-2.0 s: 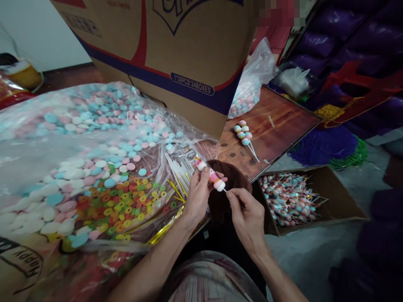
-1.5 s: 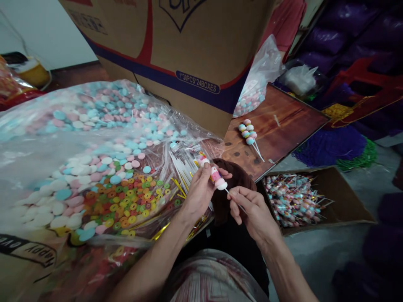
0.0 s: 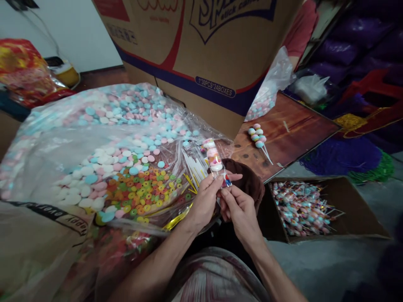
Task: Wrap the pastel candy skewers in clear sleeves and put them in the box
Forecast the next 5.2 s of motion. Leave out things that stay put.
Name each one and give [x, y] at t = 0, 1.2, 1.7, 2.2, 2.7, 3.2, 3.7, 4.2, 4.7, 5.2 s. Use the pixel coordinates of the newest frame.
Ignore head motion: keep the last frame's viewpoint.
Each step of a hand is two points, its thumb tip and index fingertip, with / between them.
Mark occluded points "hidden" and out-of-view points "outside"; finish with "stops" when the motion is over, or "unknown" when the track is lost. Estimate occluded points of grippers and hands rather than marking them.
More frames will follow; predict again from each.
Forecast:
pink and white candy skewer: [213, 157] [176, 155] [191, 155] [213, 153] [216, 155] [224, 158] [221, 155] [226, 204] [243, 166] hidden
clear printed candy sleeve: [213, 157] [176, 155] [191, 155] [213, 153] [216, 155] [224, 158] [221, 155] [226, 204] [243, 166] hidden
gold twist tie: hidden [198, 179] [200, 176] [204, 170] [211, 174] [218, 175] [223, 179] [228, 166] [240, 186] hidden
left hand: [225, 175]/[232, 173] [181, 167]/[185, 168] [192, 171]/[187, 171] [210, 171]/[207, 169] [213, 171]/[208, 178] [219, 176]/[220, 176] [221, 174]/[217, 175] [216, 165]/[227, 181] [246, 186]/[242, 190] [208, 155]/[207, 155]
right hand: [224, 188]/[222, 197] [202, 180]/[199, 184] [204, 170]/[208, 161] [213, 170]/[214, 173] [216, 174]/[216, 178] [220, 177]/[221, 180] [227, 179]/[218, 176] [235, 174]/[230, 177] [240, 195]/[236, 196] [289, 188]/[286, 187]

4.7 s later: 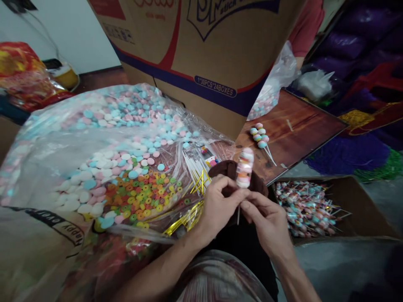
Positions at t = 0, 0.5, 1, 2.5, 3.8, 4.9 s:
blue and pink candy skewer: [258, 138] [258, 138] [258, 138] [258, 138] [246, 169] [224, 172]
clear printed candy sleeve: hidden [208, 160] [226, 169] [233, 166] [211, 162] [208, 159]
left hand: [248, 190]/[244, 195] [208, 157]/[207, 157] [218, 167]/[219, 171] [219, 159]/[214, 162] [194, 156]/[196, 159] [204, 154]/[208, 159]
right hand: [242, 200]/[238, 201] [293, 191]/[290, 189] [224, 171]/[222, 169] [254, 159]/[257, 176] [276, 181]/[274, 183] [252, 186]/[250, 190]

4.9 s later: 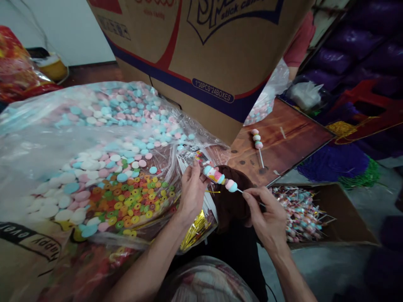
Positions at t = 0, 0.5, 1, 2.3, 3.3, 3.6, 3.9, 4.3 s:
blue and pink candy skewer: [220, 178] [211, 183] [209, 178] [212, 166] [180, 163] [190, 164] [203, 166] [212, 166]
clear printed candy sleeve: [204, 164] [203, 169] [205, 169] [212, 166] [180, 163] [191, 164] [203, 166] [212, 166]
gold twist tie: hidden hidden hidden hidden [198, 171] [197, 181] [196, 181] [201, 180]
left hand: [199, 160]/[204, 164] [197, 161]/[207, 166] [206, 165]/[212, 170] [228, 190]/[233, 187] [185, 178]/[177, 187] [193, 179]/[186, 181] [202, 183]/[199, 183] [206, 184]/[208, 183]
right hand: [247, 193]/[245, 198] [228, 203]/[223, 204] [222, 198]/[217, 198] [224, 190]/[223, 203] [205, 175]/[201, 180] [201, 185]/[205, 186] [203, 188]/[205, 191] [207, 183]/[209, 189]

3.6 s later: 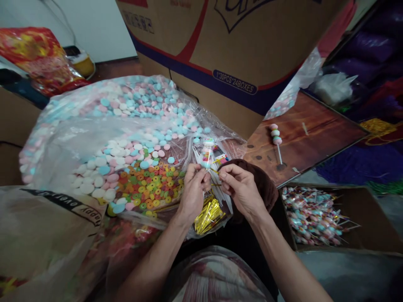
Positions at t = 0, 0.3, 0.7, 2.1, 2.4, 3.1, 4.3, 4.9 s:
blue and pink candy skewer: [208, 154] [221, 156] [230, 156] [233, 155] [238, 156] [255, 165] hidden hidden
clear printed candy sleeve: [208, 154] [221, 156] [230, 156] [233, 155] [238, 156] [255, 165] hidden hidden
clear printed candy sleeve: hidden hidden hidden hidden hidden hidden [217, 155] [232, 163]
gold twist tie: [215, 170] [213, 171] [218, 170] [234, 177] [234, 174] [248, 178] hidden hidden
left hand: [210, 169]/[203, 170] [220, 172]/[216, 172] [223, 173]/[225, 173] [233, 173]/[228, 174] [237, 175]/[232, 176] [247, 169]/[249, 176] [215, 151]/[214, 153] [231, 159]/[222, 157]
right hand: [219, 174]/[222, 175] [221, 177]/[222, 180] [224, 173]/[226, 179] [243, 176]/[237, 175] [241, 180]/[233, 177] [257, 178]/[253, 184] [241, 182]/[236, 180] [241, 162]/[237, 164]

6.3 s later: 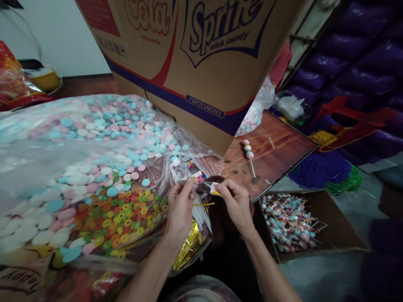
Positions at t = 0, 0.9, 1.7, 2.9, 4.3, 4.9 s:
pink, white and blue candy skewer: [248, 149] [248, 151] [223, 191] [206, 190] [199, 183] [193, 174]
clear printed candy sleeve: [207, 186] [197, 177] [199, 181] [200, 181] [197, 179] [193, 174]
left hand: [195, 178]/[191, 185] [185, 170]/[182, 175] [187, 172]/[186, 175] [202, 178]/[206, 181] [205, 180]/[207, 182] [207, 183]/[211, 188]
right hand: [219, 184]/[220, 194] [260, 165]/[256, 165] [251, 205]/[248, 207] [222, 209]/[217, 213] [211, 203]/[206, 204] [209, 202]/[209, 213]

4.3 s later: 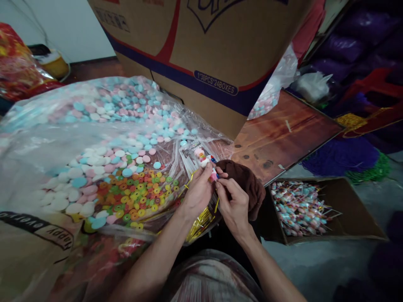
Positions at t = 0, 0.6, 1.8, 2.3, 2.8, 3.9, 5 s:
pink, white and blue candy skewer: [208, 164] [202, 156] [201, 153] [207, 156] [216, 157] [222, 160] [215, 204]
clear printed candy sleeve: [206, 161] [202, 156] [201, 153] [207, 156] [216, 157] [222, 160] [215, 204]
gold twist tie: [217, 206] [217, 206] [217, 194] [210, 183] [207, 174] [215, 177] [223, 166]
left hand: [214, 161]/[215, 165] [216, 165]/[220, 170] [204, 168]/[201, 169] [204, 171]/[201, 171] [214, 175]/[210, 175] [216, 177]/[218, 179] [206, 165]/[218, 176]
right hand: [220, 185]/[214, 185] [217, 184]/[218, 193] [223, 188]/[216, 190] [218, 185]/[214, 187] [215, 178]/[214, 181] [217, 178]/[217, 180] [228, 174]/[225, 178]

